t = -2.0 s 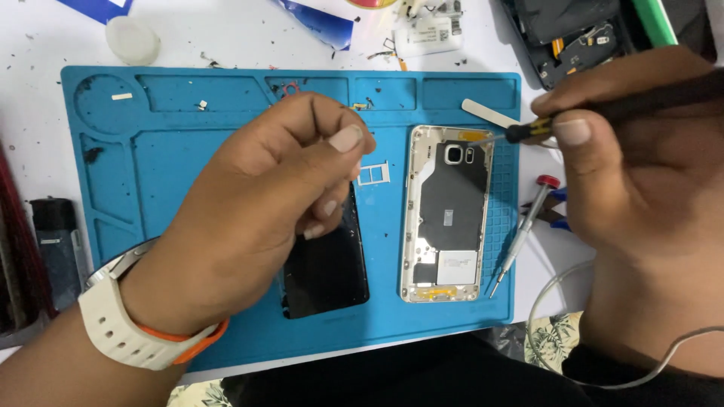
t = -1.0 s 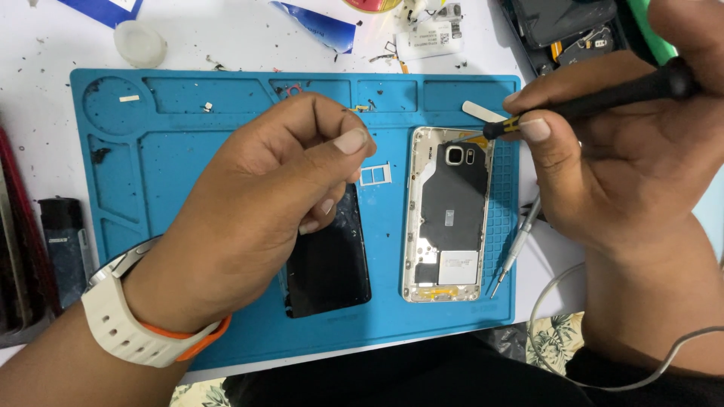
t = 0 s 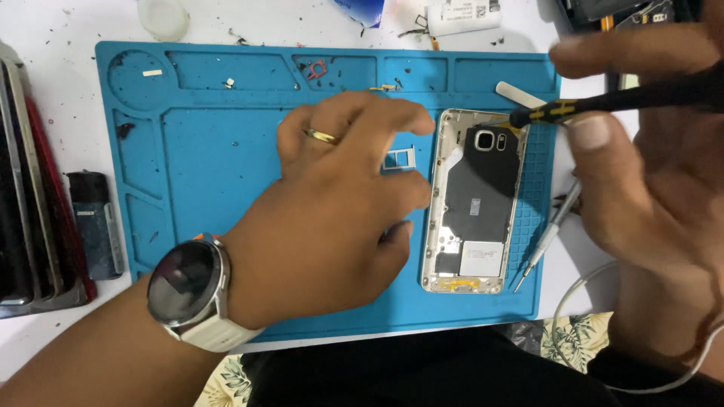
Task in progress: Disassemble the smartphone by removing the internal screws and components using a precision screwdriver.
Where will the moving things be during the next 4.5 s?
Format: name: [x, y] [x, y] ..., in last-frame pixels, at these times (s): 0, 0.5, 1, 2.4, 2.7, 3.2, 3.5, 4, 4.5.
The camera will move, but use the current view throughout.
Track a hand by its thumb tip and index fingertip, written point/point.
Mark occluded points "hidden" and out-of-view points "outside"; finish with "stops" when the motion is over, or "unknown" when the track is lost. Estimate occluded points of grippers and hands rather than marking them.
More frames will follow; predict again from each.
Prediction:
black and yellow precision screwdriver: [600, 104] [606, 100] [609, 89] [603, 91] [594, 106] [601, 94] [603, 99] [616, 153] [614, 148]
left hand: [392, 218]/[394, 224] [328, 212]/[360, 239] [421, 175]/[431, 169] [413, 143]/[398, 171] [410, 147]/[416, 159] [417, 145]/[417, 156] [418, 150]/[421, 159] [415, 149]/[418, 169] [418, 154]/[425, 170]
right hand: [583, 114]/[616, 34] [599, 116]/[706, 0] [620, 107]/outside [604, 109]/outside [582, 125]/[670, 44] [598, 111]/[674, 20] [588, 109]/[669, 46] [672, 146]/[600, 115] [659, 136]/[596, 118]

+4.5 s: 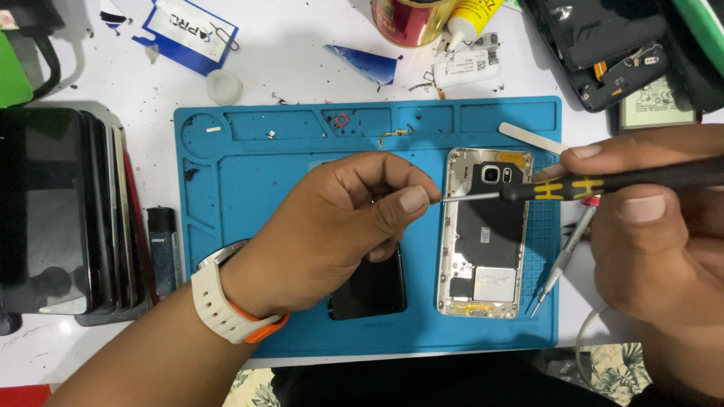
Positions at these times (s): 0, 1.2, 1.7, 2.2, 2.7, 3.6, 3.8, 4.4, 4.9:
black and yellow precision screwdriver: [600, 184] [578, 214] [582, 212] [651, 141] [660, 119] [643, 116] [644, 120] [628, 137] [632, 136]
tiny screw: hidden [427, 188] [432, 188] [502, 158] [537, 158] hidden hidden hidden hidden
left hand: [423, 193]/[433, 205] [418, 180]/[417, 200] [420, 182]/[426, 200] [393, 157]/[413, 178] [392, 156]/[411, 177] [341, 117]/[359, 135] [340, 113]/[353, 129] [360, 134]/[359, 144] [334, 152]/[343, 143]
right hand: [631, 176]/[586, 157] [601, 226]/[690, 199] [605, 225]/[637, 194] outside/[655, 125] [658, 94]/[637, 104] [642, 121]/[694, 59] [662, 115]/[633, 85] [652, 143]/[666, 78] [635, 136]/[612, 117]

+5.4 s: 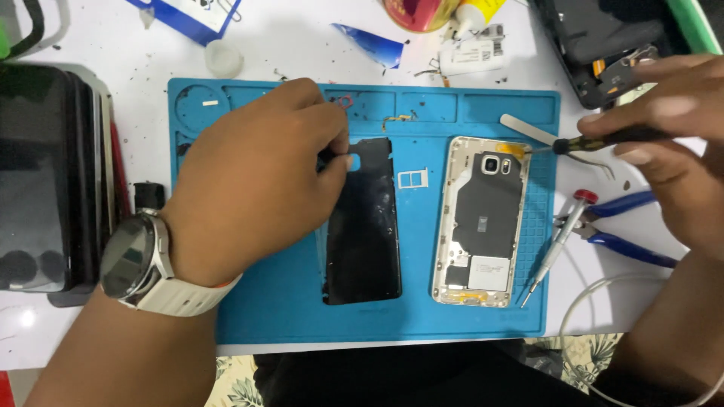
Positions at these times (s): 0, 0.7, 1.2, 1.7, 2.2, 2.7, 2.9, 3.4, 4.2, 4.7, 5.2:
black and yellow precision screwdriver: [614, 138] [610, 137] [618, 132] [611, 137] [635, 120] [582, 176] [580, 178] [579, 179] [568, 187] [596, 122] [582, 126]
tiny screw: hidden hidden hidden hidden hidden [424, 189] [427, 190] [428, 189] [432, 191] [468, 139] hidden
left hand: [335, 155]/[326, 166] [369, 165]/[353, 171] [407, 156]/[404, 137] [414, 154]/[410, 134] [403, 148]/[419, 141] [412, 173]/[434, 150] [415, 174]/[435, 152] [416, 175]/[436, 151] [421, 179]/[438, 152] [347, 79]/[367, 94] [326, 67]/[351, 78]
right hand: [634, 137]/[618, 119] [606, 148]/[631, 117] [609, 149]/[635, 111] [611, 148]/[634, 106] [652, 105]/[634, 92] [611, 171]/[572, 155] [605, 171]/[571, 161] [606, 180]/[616, 148] [598, 196]/[662, 155] [603, 119]/[662, 58] [588, 125]/[661, 64]

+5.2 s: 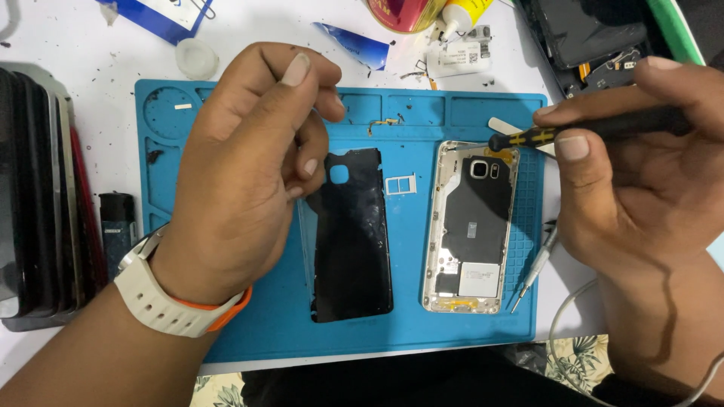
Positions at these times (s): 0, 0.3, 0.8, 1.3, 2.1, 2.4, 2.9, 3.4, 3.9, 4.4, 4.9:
black and yellow precision screwdriver: [571, 132] [547, 148] [541, 144] [530, 126] [550, 115] [547, 130] [541, 137] [545, 130] [542, 135] [576, 182] [570, 178]
left hand: [304, 70]/[331, 81] [330, 101]/[324, 88] [298, 162]/[290, 152] [288, 172]/[271, 193] [371, 150]/[366, 137] [381, 160]/[377, 119] [371, 131]/[383, 110] [379, 156]/[393, 109] [397, 172]/[406, 120] [403, 177]/[413, 128] [405, 182]/[416, 129]
right hand: [577, 130]/[652, 69] [540, 156]/[609, 102] [527, 148]/[601, 98] [524, 132]/[576, 64] [560, 125]/[649, 21] [543, 128]/[605, 73] [535, 150]/[599, 82] [550, 147]/[619, 58] [537, 142]/[607, 75] [599, 183]/[556, 165] [594, 173]/[549, 162]

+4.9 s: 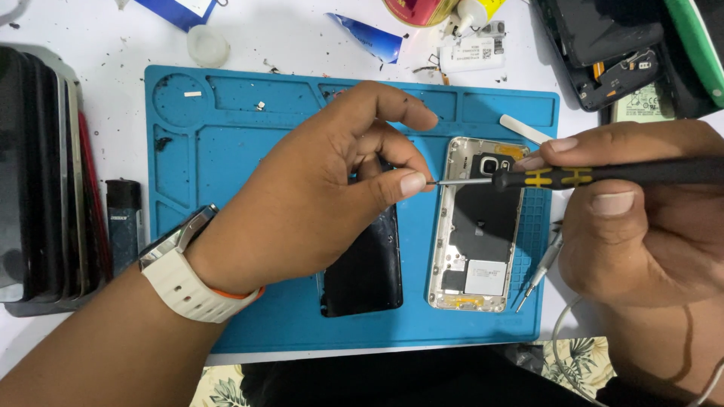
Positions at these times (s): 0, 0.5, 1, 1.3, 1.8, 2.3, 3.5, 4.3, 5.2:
black and yellow precision screwdriver: [586, 175] [578, 177] [593, 169] [585, 164] [557, 173] [537, 183] [546, 172] stops
tiny screw: [431, 183] [429, 183] [458, 181] [456, 181] hidden hidden hidden hidden hidden
left hand: [418, 175]/[431, 123] [416, 178]/[428, 127] [400, 137]/[407, 103] [381, 111]/[388, 83] [400, 161]/[402, 155] [387, 229]/[360, 244] [405, 187]/[419, 171] [398, 162]/[412, 146] [406, 174]/[416, 147]
right hand: [613, 170]/[564, 159] [591, 171]/[594, 130] [614, 160]/[560, 151] [582, 161]/[615, 116] [551, 172]/[634, 116] [515, 201]/[531, 158] [547, 194]/[621, 117] [534, 191]/[559, 146] [535, 202]/[581, 144]

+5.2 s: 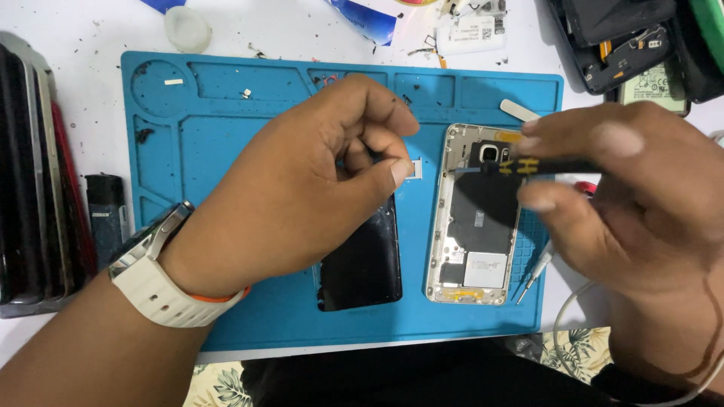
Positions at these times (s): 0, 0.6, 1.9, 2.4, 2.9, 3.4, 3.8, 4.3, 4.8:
black and yellow precision screwdriver: [545, 166] [541, 175] [575, 176] [568, 177] [576, 172] [578, 169] [580, 170] [594, 207] [571, 203]
tiny screw: hidden hidden [422, 187] [423, 189] [442, 182] [442, 180] [439, 183] [445, 201] [453, 224]
left hand: [399, 165]/[410, 136] [400, 173]/[409, 133] [408, 184]/[426, 143] [407, 185]/[422, 145] [347, 228]/[309, 238] [301, 260]/[288, 287] [313, 257]/[287, 270] [363, 234]/[345, 237] [390, 194]/[405, 168]
right hand: [537, 193]/[588, 130] [526, 199]/[592, 136] [581, 179]/[540, 160] [583, 177]/[545, 155] [620, 179]/[571, 147] [632, 180]/[580, 140] [629, 178]/[576, 137] [575, 200]/[537, 195] [545, 209]/[612, 134]

